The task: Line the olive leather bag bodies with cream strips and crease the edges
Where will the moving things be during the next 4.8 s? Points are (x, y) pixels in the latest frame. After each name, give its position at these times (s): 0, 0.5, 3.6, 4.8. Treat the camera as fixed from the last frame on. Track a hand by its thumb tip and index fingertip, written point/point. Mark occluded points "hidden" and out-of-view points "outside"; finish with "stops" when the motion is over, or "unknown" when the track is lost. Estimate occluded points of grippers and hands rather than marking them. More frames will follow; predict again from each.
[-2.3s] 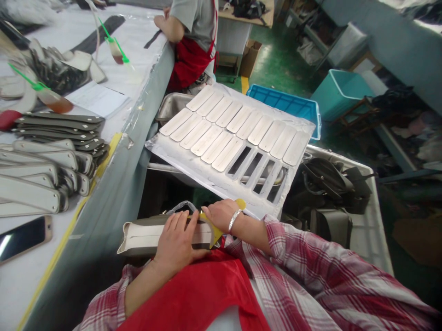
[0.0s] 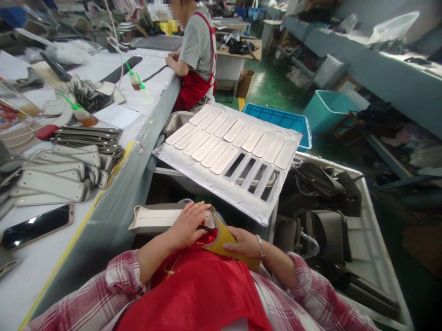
yellow plastic creasing tool: (230, 246) (229, 242) (225, 228) (221, 229)
left hand: (205, 230)/(205, 226) (205, 231)/(208, 205) (203, 232)/(215, 219) (200, 227)/(206, 217)
right hand: (224, 248)/(217, 237) (220, 240)/(219, 236) (228, 217)/(222, 219) (214, 225)/(217, 232)

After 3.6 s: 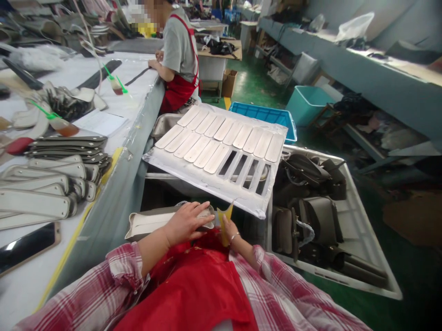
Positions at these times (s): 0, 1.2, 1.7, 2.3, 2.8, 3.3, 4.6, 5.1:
yellow plastic creasing tool: (225, 225) (222, 227) (221, 225) (220, 225) (220, 226) (220, 224) hidden (212, 224)
left hand: (204, 232)/(214, 217) (200, 228)/(205, 217) (201, 230)/(205, 214) (206, 237)/(206, 201) (203, 241)/(205, 201) (202, 228)/(206, 198) (198, 229)/(205, 203) (200, 230)/(201, 195)
right hand: (227, 215)/(221, 217) (214, 223)/(217, 230) (214, 222)/(214, 227) (213, 221)/(214, 232) (214, 221)/(214, 233) (214, 220)/(219, 232) unknown

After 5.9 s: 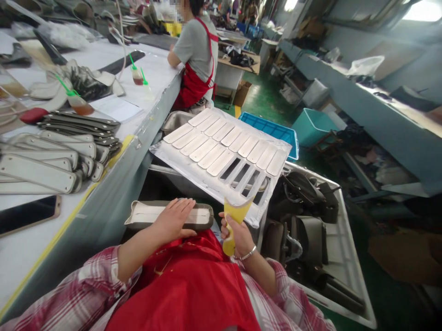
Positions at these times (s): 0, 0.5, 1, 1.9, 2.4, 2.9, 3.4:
yellow plastic creasing tool: (233, 223) (232, 221) (219, 243) (223, 236) (237, 246) (233, 198) hidden
left hand: (195, 232)/(196, 204) (204, 225)/(204, 203) (199, 233)/(203, 203) (207, 233)/(206, 205) (201, 226)/(201, 205) (203, 230)/(200, 204) (205, 227)/(203, 206)
right hand: (226, 217)/(223, 216) (225, 214)/(223, 216) (218, 236)/(210, 252) (219, 230)/(214, 245) (228, 236)/(223, 242) (228, 190)/(224, 195) unknown

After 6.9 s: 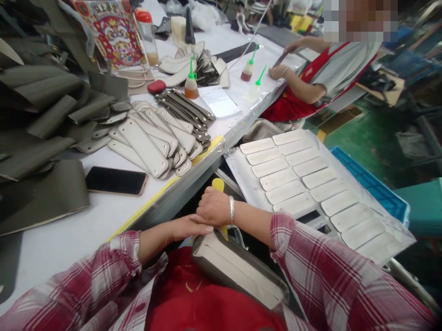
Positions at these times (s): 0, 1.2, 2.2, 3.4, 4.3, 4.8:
olive leather bag body with cream strip: (240, 271) (244, 274) hidden (239, 278) (230, 285) (245, 289)
yellow plastic creasing tool: (220, 208) (222, 216) (234, 232) (245, 249) (253, 311) (216, 329)
right hand: (192, 220)/(204, 215) (195, 229)/(206, 227) (206, 224)/(210, 225) (227, 237)/(232, 239) (257, 307)/(252, 302) (224, 325)/(222, 312)

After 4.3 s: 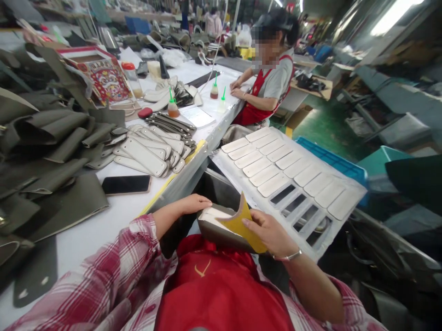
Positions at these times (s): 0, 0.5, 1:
olive leather bag body with cream strip: (230, 230) (240, 228) (238, 229)
yellow plastic creasing tool: (242, 225) (223, 246) (189, 252)
left hand: (211, 206)/(212, 207) (201, 198)/(213, 201) (194, 198)/(211, 200)
right hand: (243, 219)/(242, 223) (227, 237)/(226, 240) (195, 240)/(192, 244)

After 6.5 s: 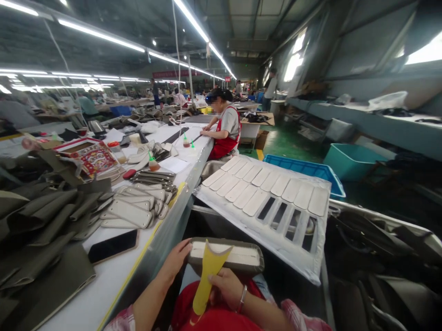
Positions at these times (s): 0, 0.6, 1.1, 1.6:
yellow plastic creasing tool: (209, 273) (212, 286) (210, 293) (195, 283)
left hand: (192, 243)/(194, 238) (197, 248)/(197, 239) (194, 245)/(194, 239) (168, 272)/(172, 259)
right hand: (206, 277)/(205, 285) (209, 295)/(210, 302) (205, 297)/(203, 302) (187, 293)/(191, 309)

